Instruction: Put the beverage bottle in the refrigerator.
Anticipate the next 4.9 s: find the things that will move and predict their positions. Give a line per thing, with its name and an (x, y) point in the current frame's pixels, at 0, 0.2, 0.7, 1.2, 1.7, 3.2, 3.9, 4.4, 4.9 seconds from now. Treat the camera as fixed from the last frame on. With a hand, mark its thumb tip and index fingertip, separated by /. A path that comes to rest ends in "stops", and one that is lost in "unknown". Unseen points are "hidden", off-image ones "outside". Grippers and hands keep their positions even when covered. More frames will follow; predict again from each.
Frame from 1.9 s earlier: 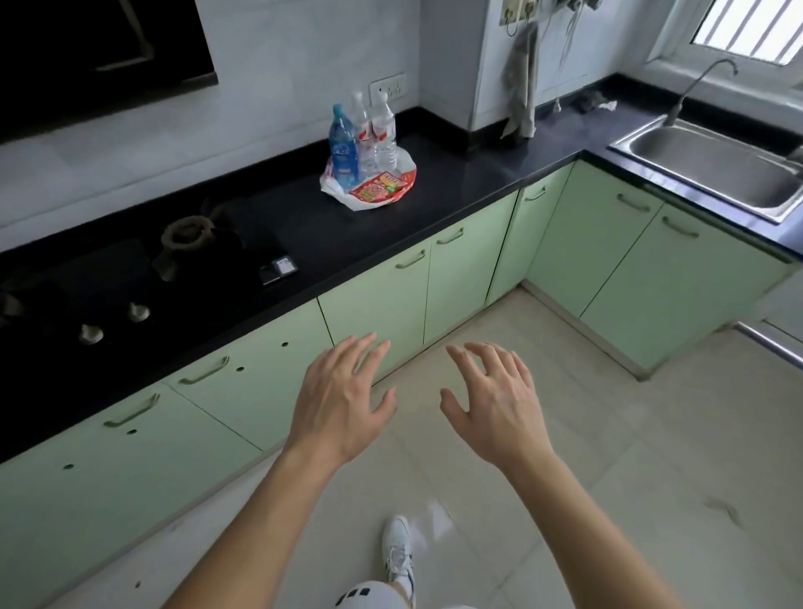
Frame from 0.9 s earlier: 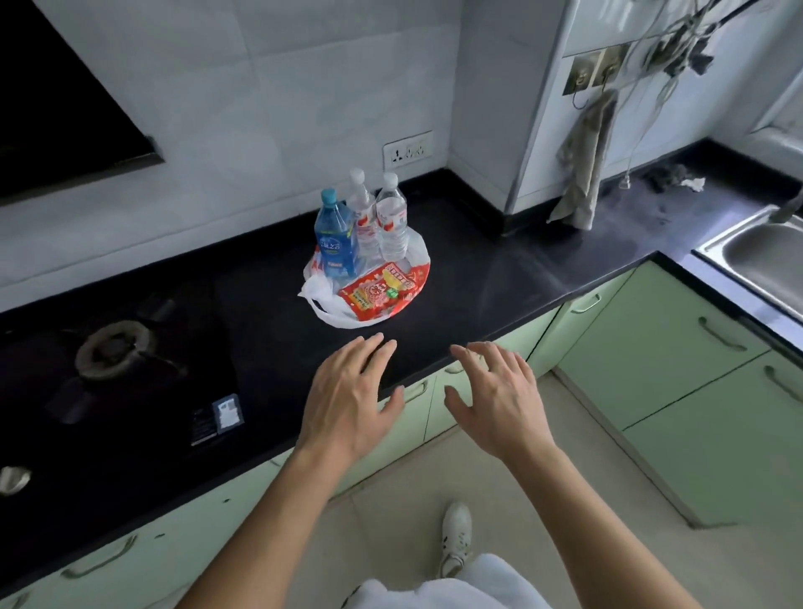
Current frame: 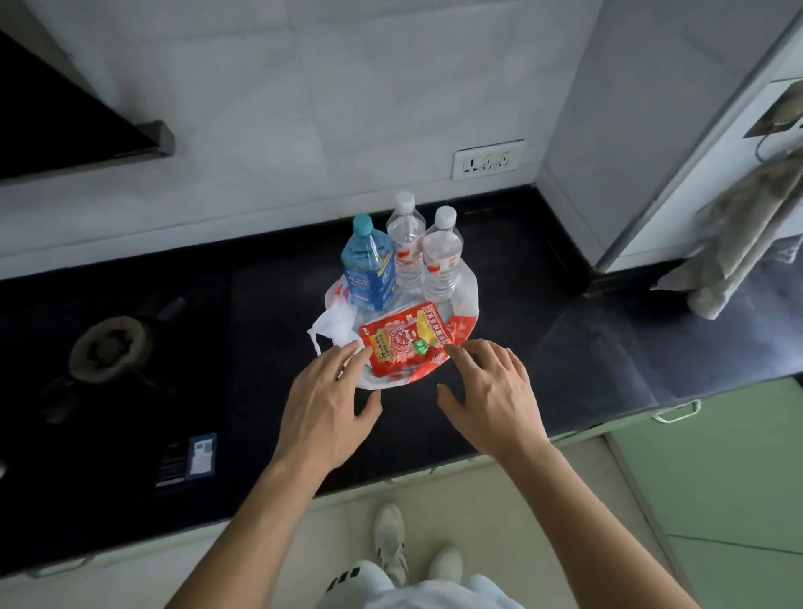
blue drink bottle: (369, 266) (369, 266) (369, 266) (367, 266) (366, 266) (278, 265) (110, 540) outside hidden
clear water bottle with red and white label: (440, 255) (440, 255) (440, 255) (442, 253) (443, 253) (408, 235) (230, 372) outside hidden
left hand: (375, 402)/(363, 358) (368, 376)/(353, 334) (362, 313)/(339, 278) (399, 281)/(343, 255) (393, 282)/(356, 256) (304, 266)/(262, 237) (151, 522)/(54, 550) unknown
right hand: (443, 390)/(451, 352) (435, 363)/(445, 333) (440, 305)/(460, 274) (424, 275)/(455, 241) (416, 277)/(434, 253) (362, 252)/(397, 229) (192, 436)/(210, 370) outside unknown

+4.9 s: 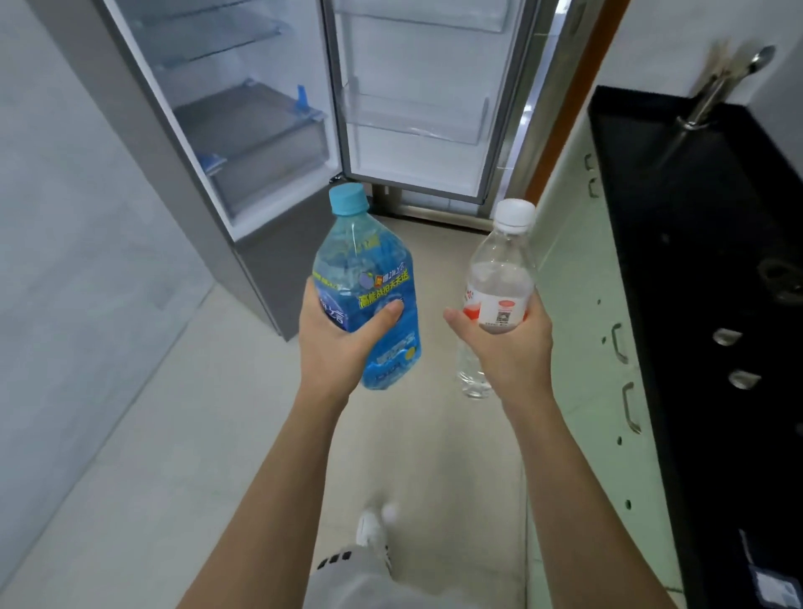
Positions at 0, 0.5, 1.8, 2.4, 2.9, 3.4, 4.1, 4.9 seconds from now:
blue drink bottle: (368, 294) (311, 220) (275, 64) (231, 36) (210, 8) outside outside outside
clear water bottle with red and white label: (497, 300) (392, 201) (324, 53) (276, 23) outside outside outside outside
left hand: (398, 306)/(358, 273) (331, 223)/(301, 210) (291, 51)/(263, 55) (246, 24)/(221, 28) outside outside outside outside
right hand: (445, 314)/(487, 295) (365, 225)/(398, 211) (307, 73)/(320, 60) (262, 44)/(275, 35) outside outside outside outside

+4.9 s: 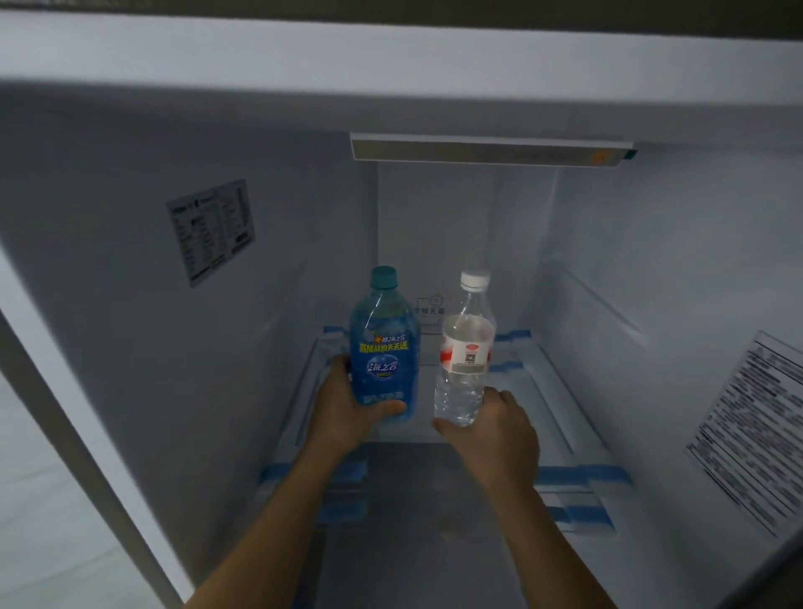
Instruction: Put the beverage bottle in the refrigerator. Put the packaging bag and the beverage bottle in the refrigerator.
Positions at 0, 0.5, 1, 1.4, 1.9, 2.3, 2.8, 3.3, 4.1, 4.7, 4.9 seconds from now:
blue drink bottle: (384, 348) (372, 322) (370, 311) (374, 318) (374, 318) (374, 318) (374, 318) hidden hidden hidden hidden
clear water bottle with red and white label: (465, 350) (436, 326) (427, 311) (427, 307) (427, 307) (427, 307) (427, 307) hidden hidden hidden hidden
left hand: (403, 411)/(367, 364) (386, 376)/(360, 350) (377, 364)/(361, 343) (385, 414)/(369, 373) (382, 576)/(376, 495) outside/(435, 598) outside outside unknown
right hand: (433, 418)/(469, 400) (412, 390)/(437, 383) (406, 374)/(435, 370) (435, 401)/(449, 376) (417, 589)/(432, 525) outside outside outside unknown

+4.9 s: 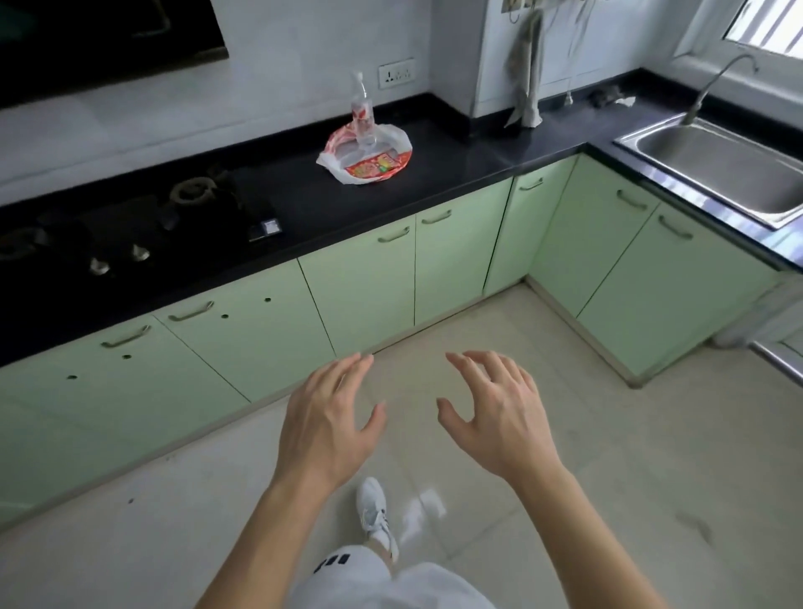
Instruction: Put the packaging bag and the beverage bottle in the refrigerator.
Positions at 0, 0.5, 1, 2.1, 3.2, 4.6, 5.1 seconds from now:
red snack packet: (374, 164) (374, 164) (374, 164) (374, 164) (374, 164) (352, 153) (348, 156)
left hand: (378, 404)/(366, 362) (376, 265)/(368, 246) (372, 184)/(367, 175) (382, 115)/(370, 105) (376, 159)/(364, 152) (355, 146)/(350, 154) (351, 148)/(344, 152)
right hand: (443, 402)/(454, 361) (429, 268)/(440, 247) (416, 196)/(426, 183) (403, 98)/(404, 96) (388, 139)/(388, 135) (351, 131)/(358, 129) (359, 132)/(366, 130)

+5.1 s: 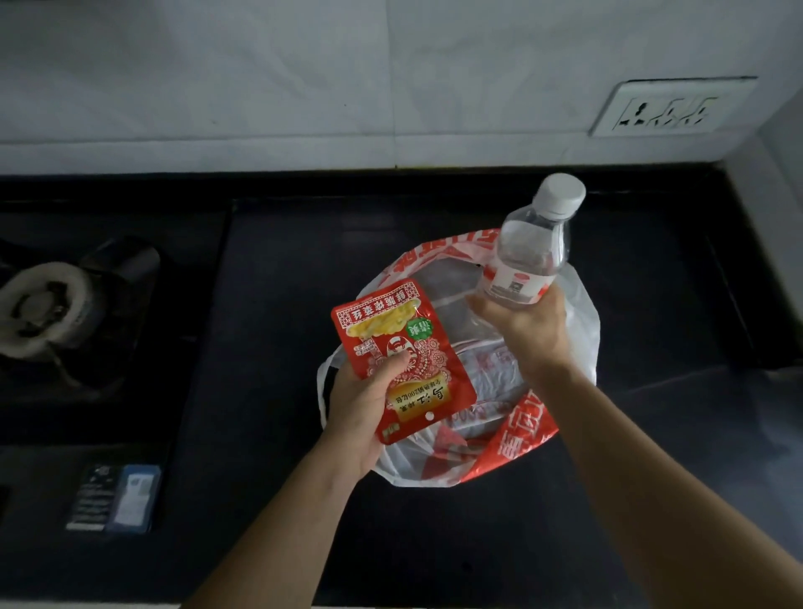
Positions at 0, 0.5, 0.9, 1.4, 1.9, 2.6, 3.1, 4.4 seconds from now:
clear water bottle with red and white label: (523, 262) (610, 299) (773, 317) (781, 346) (112, 354) hidden hidden hidden
red snack packet: (403, 360) (405, 345) (445, 377) (284, 400) outside hidden hidden hidden
left hand: (416, 355)/(402, 337) (431, 341)/(415, 325) (485, 370)/(453, 327) (316, 386)/(285, 318) outside unknown
right hand: (464, 300)/(494, 272) (521, 344)/(560, 300) (587, 376)/(706, 278) (539, 411)/(651, 300) (64, 496)/(149, 328) outside unknown

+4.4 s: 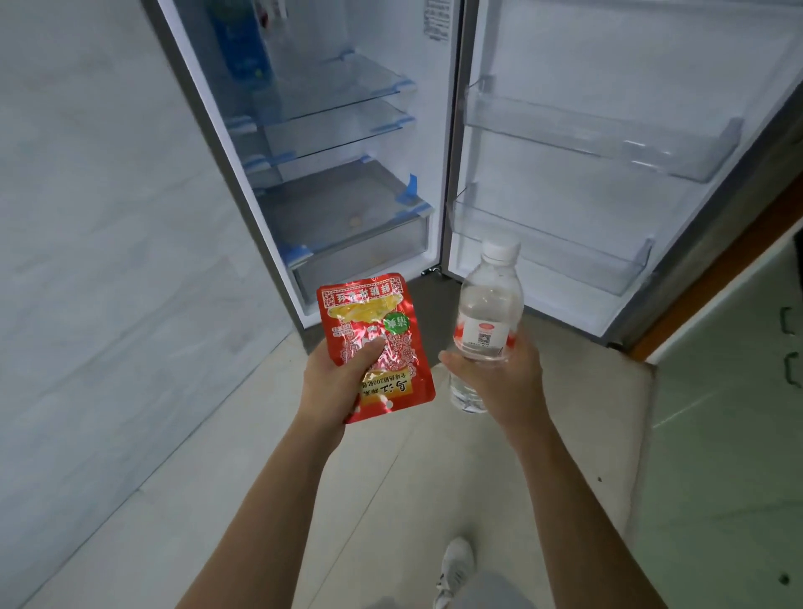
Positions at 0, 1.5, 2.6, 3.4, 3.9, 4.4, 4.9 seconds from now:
clear water bottle with red and white label: (486, 325) (367, 92) (319, 18) (315, 9) stops
red snack packet: (375, 347) (316, 136) (290, 87) (293, 88) (293, 88) (300, 98) (335, 201)
left hand: (381, 338)/(366, 328) (317, 126)/(310, 126) (292, 75)/(285, 75) (293, 75)/(286, 76) (294, 74)/(286, 76) (301, 91)/(294, 89) (337, 196)/(329, 195)
right hand: (442, 359)/(476, 319) (353, 132)/(368, 108) (306, 52)/(314, 34) (305, 50)/(320, 35) (305, 49)/(318, 29) (340, 71)/(347, 48) (371, 197)/(373, 188)

